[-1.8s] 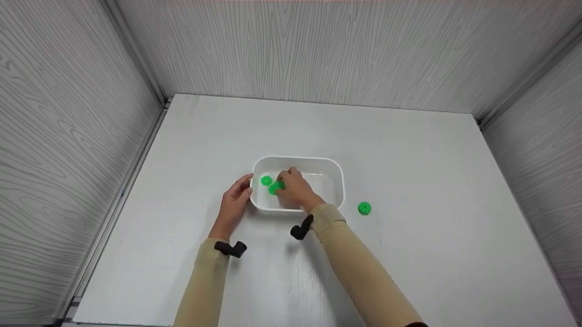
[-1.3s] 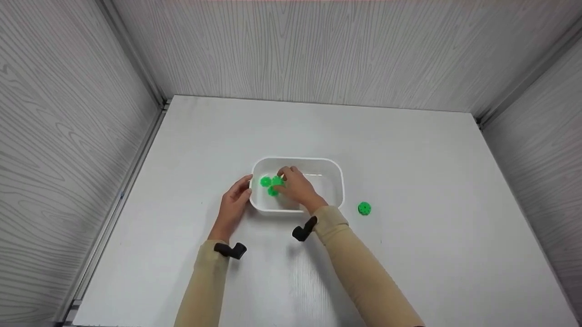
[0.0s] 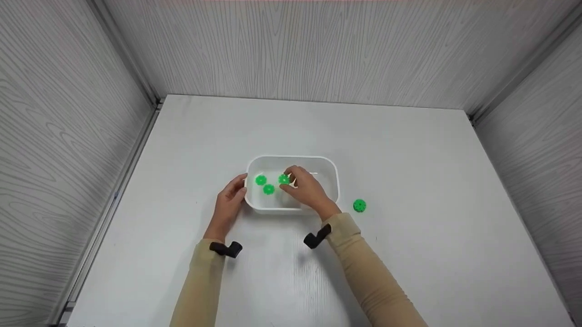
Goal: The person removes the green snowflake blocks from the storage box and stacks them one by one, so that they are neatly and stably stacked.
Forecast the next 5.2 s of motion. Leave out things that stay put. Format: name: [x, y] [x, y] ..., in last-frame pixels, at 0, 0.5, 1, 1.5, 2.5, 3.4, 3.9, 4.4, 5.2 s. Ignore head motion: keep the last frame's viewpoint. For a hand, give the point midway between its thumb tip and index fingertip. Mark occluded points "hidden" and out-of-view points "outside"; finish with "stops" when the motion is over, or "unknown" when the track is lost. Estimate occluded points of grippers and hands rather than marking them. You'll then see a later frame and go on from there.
green snowflake block: [284, 180] [289, 180] [298, 181] [310, 183] [334, 191] [359, 200] stops
right hand: [279, 176] [284, 176] [293, 178] [304, 180] [330, 188] [354, 196] stops

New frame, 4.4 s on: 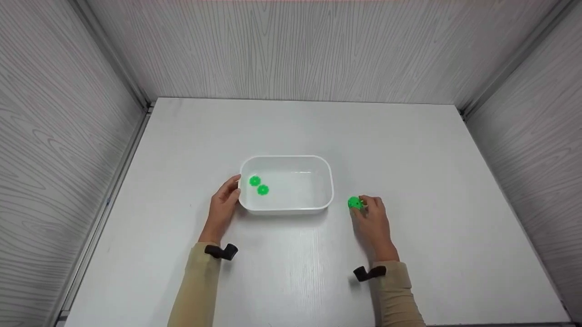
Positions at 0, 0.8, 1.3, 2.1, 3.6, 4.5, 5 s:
right hand: [352, 199] [350, 197] [350, 196] [350, 197] [313, 185] [289, 181] [274, 180]

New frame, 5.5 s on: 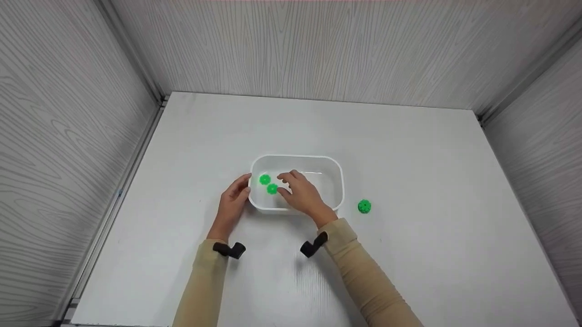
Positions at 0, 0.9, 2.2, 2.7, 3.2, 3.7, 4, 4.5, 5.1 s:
green snowflake block: [272, 189] [272, 189] [274, 187] [276, 187] [281, 186] [295, 187] [307, 189] [324, 190] [345, 194]
right hand: [274, 180] [270, 182] [271, 184] [272, 183] [278, 183] [291, 184] [304, 185] [321, 186] [341, 190]

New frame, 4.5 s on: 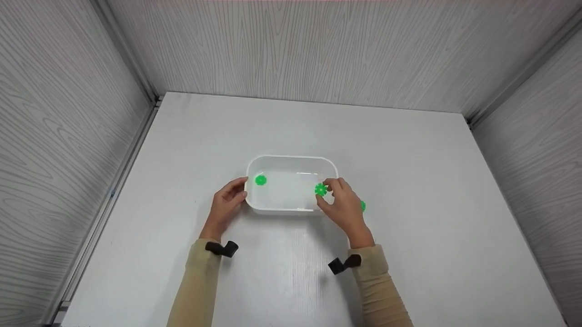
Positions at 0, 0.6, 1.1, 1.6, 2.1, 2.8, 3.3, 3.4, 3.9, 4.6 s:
green snowflake block: [321, 190] [341, 194] [360, 199] [362, 204] stops
right hand: [317, 186] [337, 190] [356, 195] [358, 200] [355, 201] [361, 191] [341, 183] [337, 183] [311, 181] [297, 182]

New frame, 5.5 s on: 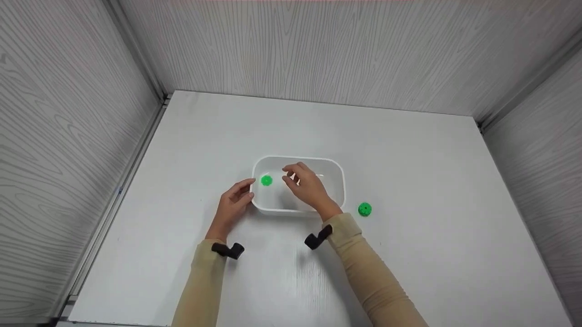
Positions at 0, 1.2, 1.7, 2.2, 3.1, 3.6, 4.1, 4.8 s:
green snowflake block: [266, 181] [266, 181] [266, 181] [266, 183] [266, 186] [267, 180] [273, 185] [285, 186]
right hand: [280, 170] [265, 171] [265, 177] [264, 180] [265, 183] [265, 178] [271, 181] [283, 184]

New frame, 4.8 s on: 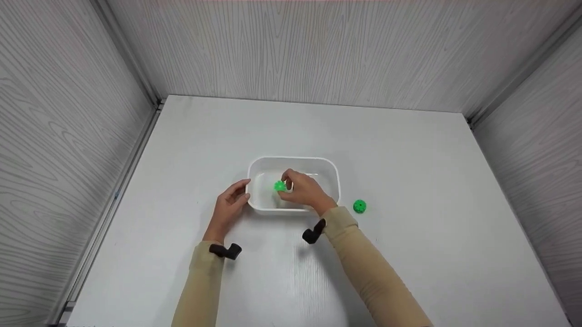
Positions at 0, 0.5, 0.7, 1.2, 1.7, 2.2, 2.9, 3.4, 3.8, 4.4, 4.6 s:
green snowflake block: [280, 186] [280, 204] [280, 204] [280, 204] [281, 199] [284, 195] [295, 188] [304, 182] [315, 183] [329, 187] [336, 190]
right hand: [278, 184] [280, 182] [277, 190] [276, 200] [277, 197] [281, 192] [292, 185] [301, 180] [311, 180] [326, 185] [332, 187]

